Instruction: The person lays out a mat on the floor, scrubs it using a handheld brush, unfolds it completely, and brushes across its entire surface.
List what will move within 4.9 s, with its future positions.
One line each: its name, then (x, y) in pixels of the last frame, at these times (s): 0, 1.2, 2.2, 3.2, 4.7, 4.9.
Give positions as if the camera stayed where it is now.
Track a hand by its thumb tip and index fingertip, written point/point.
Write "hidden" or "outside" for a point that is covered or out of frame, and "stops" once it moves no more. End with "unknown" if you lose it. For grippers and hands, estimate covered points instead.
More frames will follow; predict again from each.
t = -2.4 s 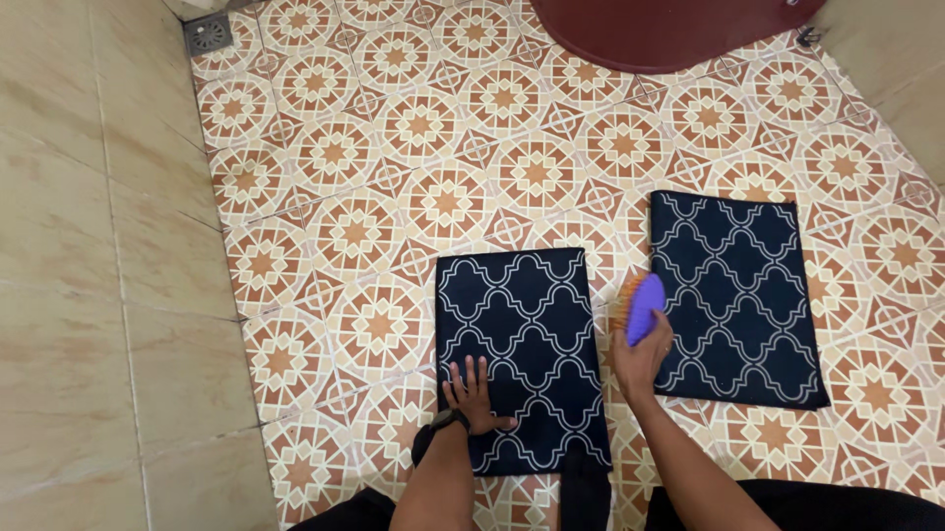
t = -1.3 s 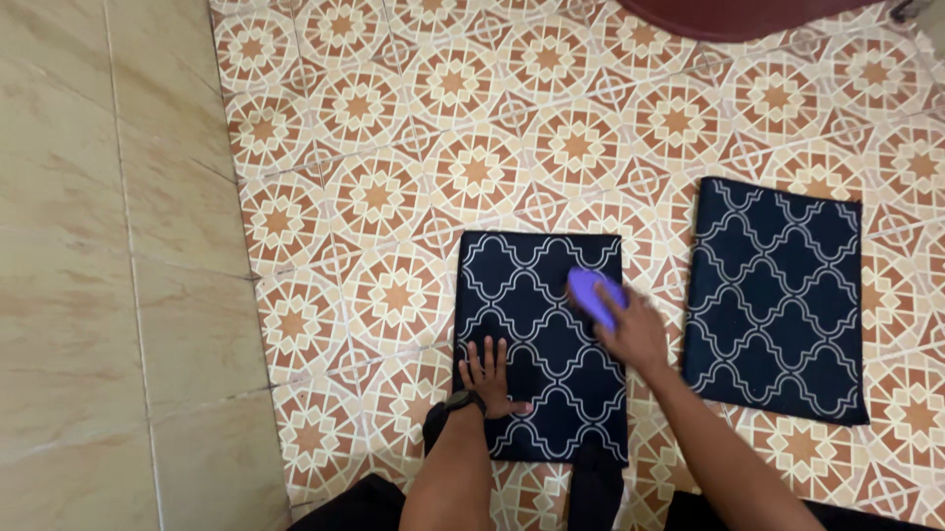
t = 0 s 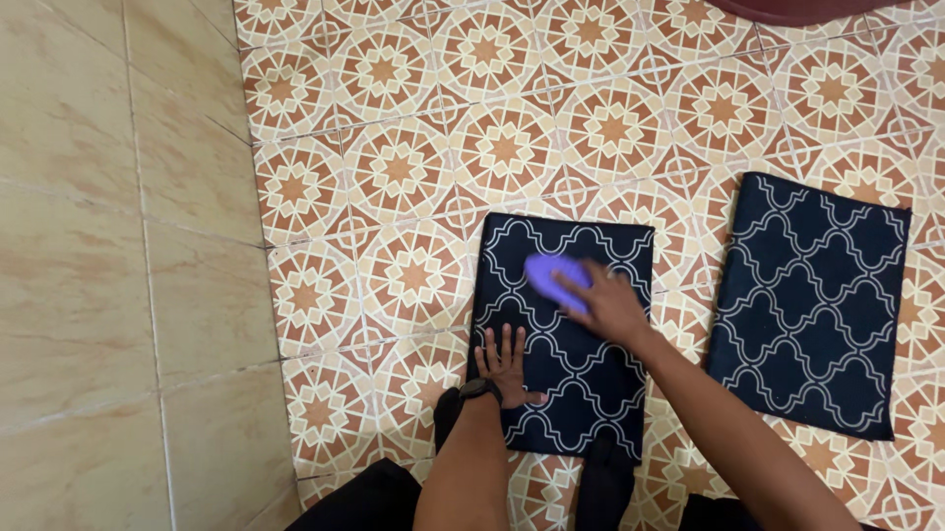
purple scrub brush: (558, 280) (543, 313) (652, 253) (599, 350) (633, 287) (635, 248)
left hand: (547, 401)/(519, 329) (544, 402)/(516, 330) (547, 400)/(518, 328) (545, 399)/(516, 327) (521, 335)/(512, 299) (525, 336)/(509, 298)
right hand: (560, 310)/(551, 273) (545, 341)/(536, 303) (634, 276)/(664, 239) (613, 375)/(592, 334) (633, 327)/(614, 281) (625, 276)/(647, 227)

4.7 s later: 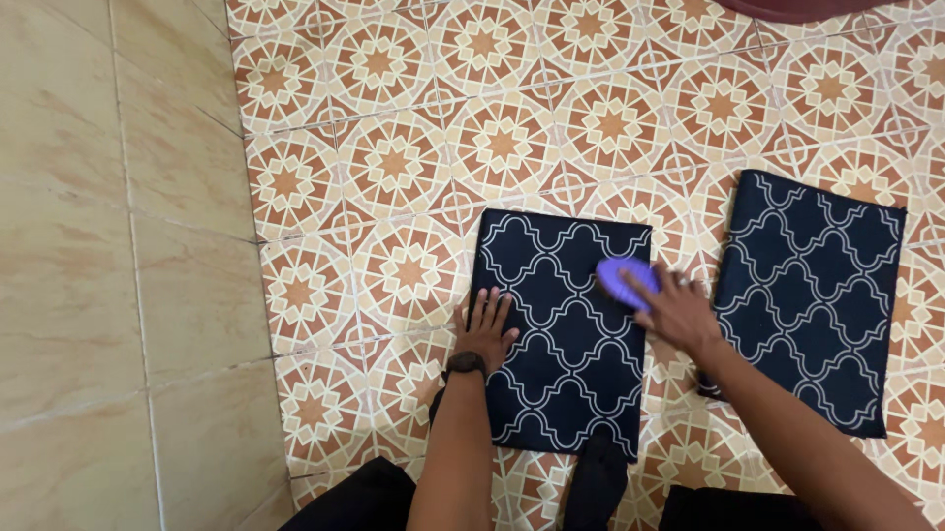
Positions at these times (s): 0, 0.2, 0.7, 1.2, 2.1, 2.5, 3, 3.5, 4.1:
purple scrub brush: (629, 283) (632, 245) (568, 222) (513, 212) (525, 213) (577, 209) (524, 216) (534, 297) (590, 362)
right hand: (628, 324)/(611, 278) (622, 272)/(644, 224) (563, 257)/(572, 205) (507, 238)/(509, 194) (517, 230)/(547, 189) (550, 235)/(567, 199) (520, 247)/(522, 207) (540, 326)/(524, 289) (607, 383)/(575, 352)

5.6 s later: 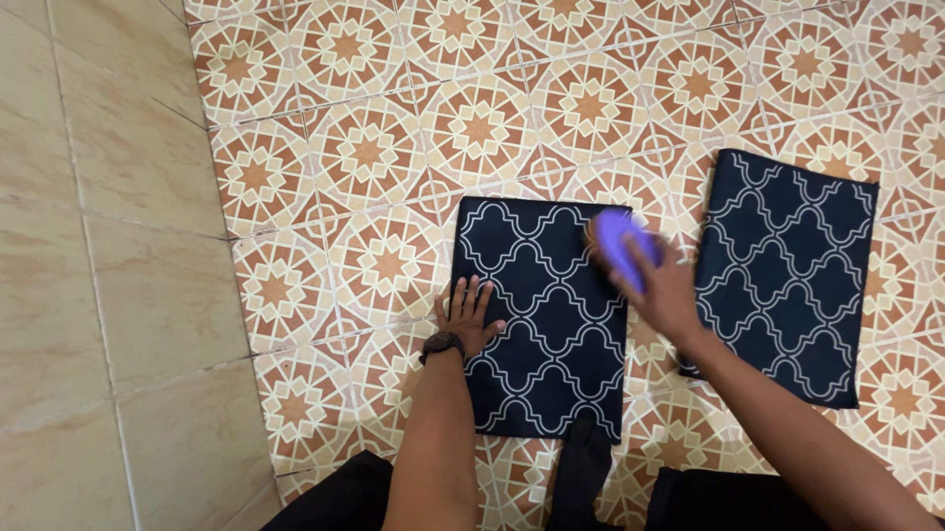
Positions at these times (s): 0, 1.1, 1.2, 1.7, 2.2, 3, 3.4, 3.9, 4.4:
purple scrub brush: (623, 248) (696, 276) stops
folded navy patterned mat: (539, 316) (539, 316) (539, 316) (539, 316) (539, 316) (536, 293) (533, 209) (5, 324) (368, 246)
left hand: (505, 322)/(488, 282) (508, 321)/(490, 282) (512, 316)/(494, 277) (560, 233)/(555, 195) (485, 259)/(458, 233) (494, 317)/(461, 288) (430, 237)/(417, 203) outside (230, 304)/(241, 221)
right hand: (612, 276)/(624, 234) (610, 274)/(635, 242) (598, 272)/(623, 240) (564, 224)/(577, 192) (589, 280)/(617, 253) (587, 325)/(604, 311) (556, 293)/(582, 263) (188, 344)/(187, 310) (394, 328)/(428, 291)

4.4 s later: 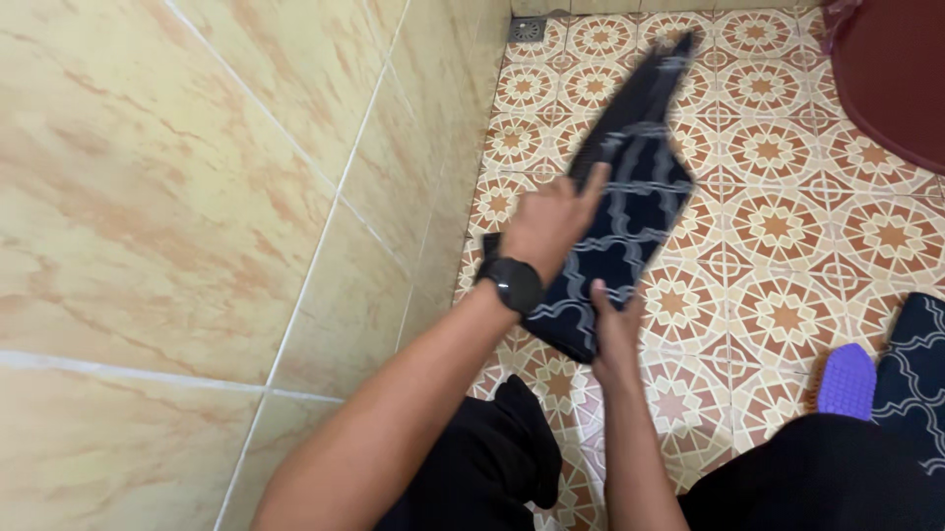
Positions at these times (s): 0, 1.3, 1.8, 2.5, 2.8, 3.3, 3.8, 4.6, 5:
folded navy patterned mat: (620, 214) (481, 183) (613, 199) (561, 215) (699, 232) (698, 354) (686, 361) (691, 373) (691, 373)
left hand: (561, 205)/(599, 161) (462, 185)/(462, 193) (556, 195)/(563, 189) (527, 181)/(528, 181) (619, 219)/(638, 205) (619, 374)/(591, 338) (624, 392)/(592, 355) (638, 388)/(640, 344) (645, 406)/(637, 346)
right hand: (597, 286)/(619, 281) (495, 266)/(517, 247) (575, 290)/(600, 275) (597, 270)/(613, 247) (737, 307)/(773, 286) (746, 438)/(768, 431) (730, 450)/(749, 459) (714, 403)/(753, 389) (726, 352)/(771, 346)

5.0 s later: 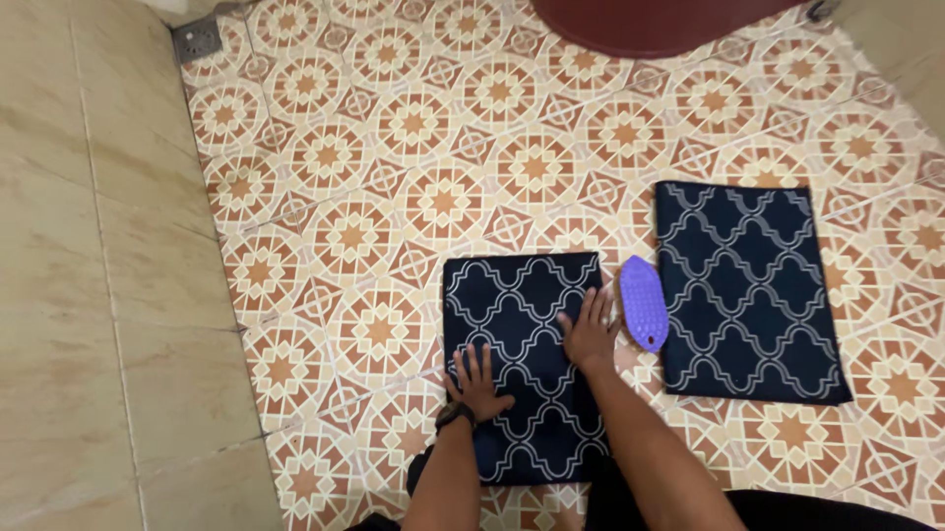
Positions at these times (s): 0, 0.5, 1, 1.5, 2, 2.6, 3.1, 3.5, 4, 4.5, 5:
purple scrub brush: (642, 304) (642, 304) (642, 304) (642, 304) (642, 304) (648, 303) (654, 299) (552, 381) (519, 367) (573, 288) (546, 277)
left hand: (514, 404)/(484, 346) (514, 406)/(486, 349) (524, 407)/(491, 352) (533, 474)/(492, 392) (535, 467)/(492, 392) (532, 448)/(490, 390) (525, 446)/(490, 373) stops
right hand: (561, 314)/(595, 289) (571, 291)/(590, 261) (589, 373)/(594, 334) (566, 422)/(591, 376) (565, 425)/(591, 378) (617, 344)/(645, 321) (637, 315)/(670, 288) (573, 415)/(539, 373) (538, 403)/(521, 356) (566, 322)/(579, 277) (541, 306)/(549, 268)

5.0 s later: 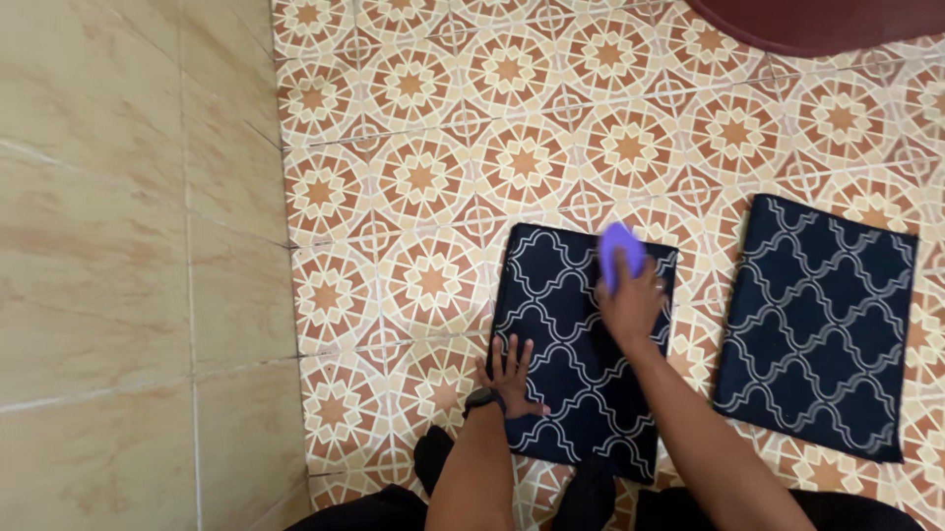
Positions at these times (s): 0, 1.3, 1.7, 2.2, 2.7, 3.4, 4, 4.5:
purple scrub brush: (620, 258) (682, 290) (604, 345) (595, 386) (621, 328) (558, 323) (672, 278) (630, 332)
right hand: (602, 286)/(620, 248) (656, 312)/(687, 286) (614, 381)/(603, 333) (614, 420)/(585, 371) (617, 360)/(627, 314) (553, 351)/(561, 311) (646, 293)/(682, 269) (631, 360)/(631, 314)

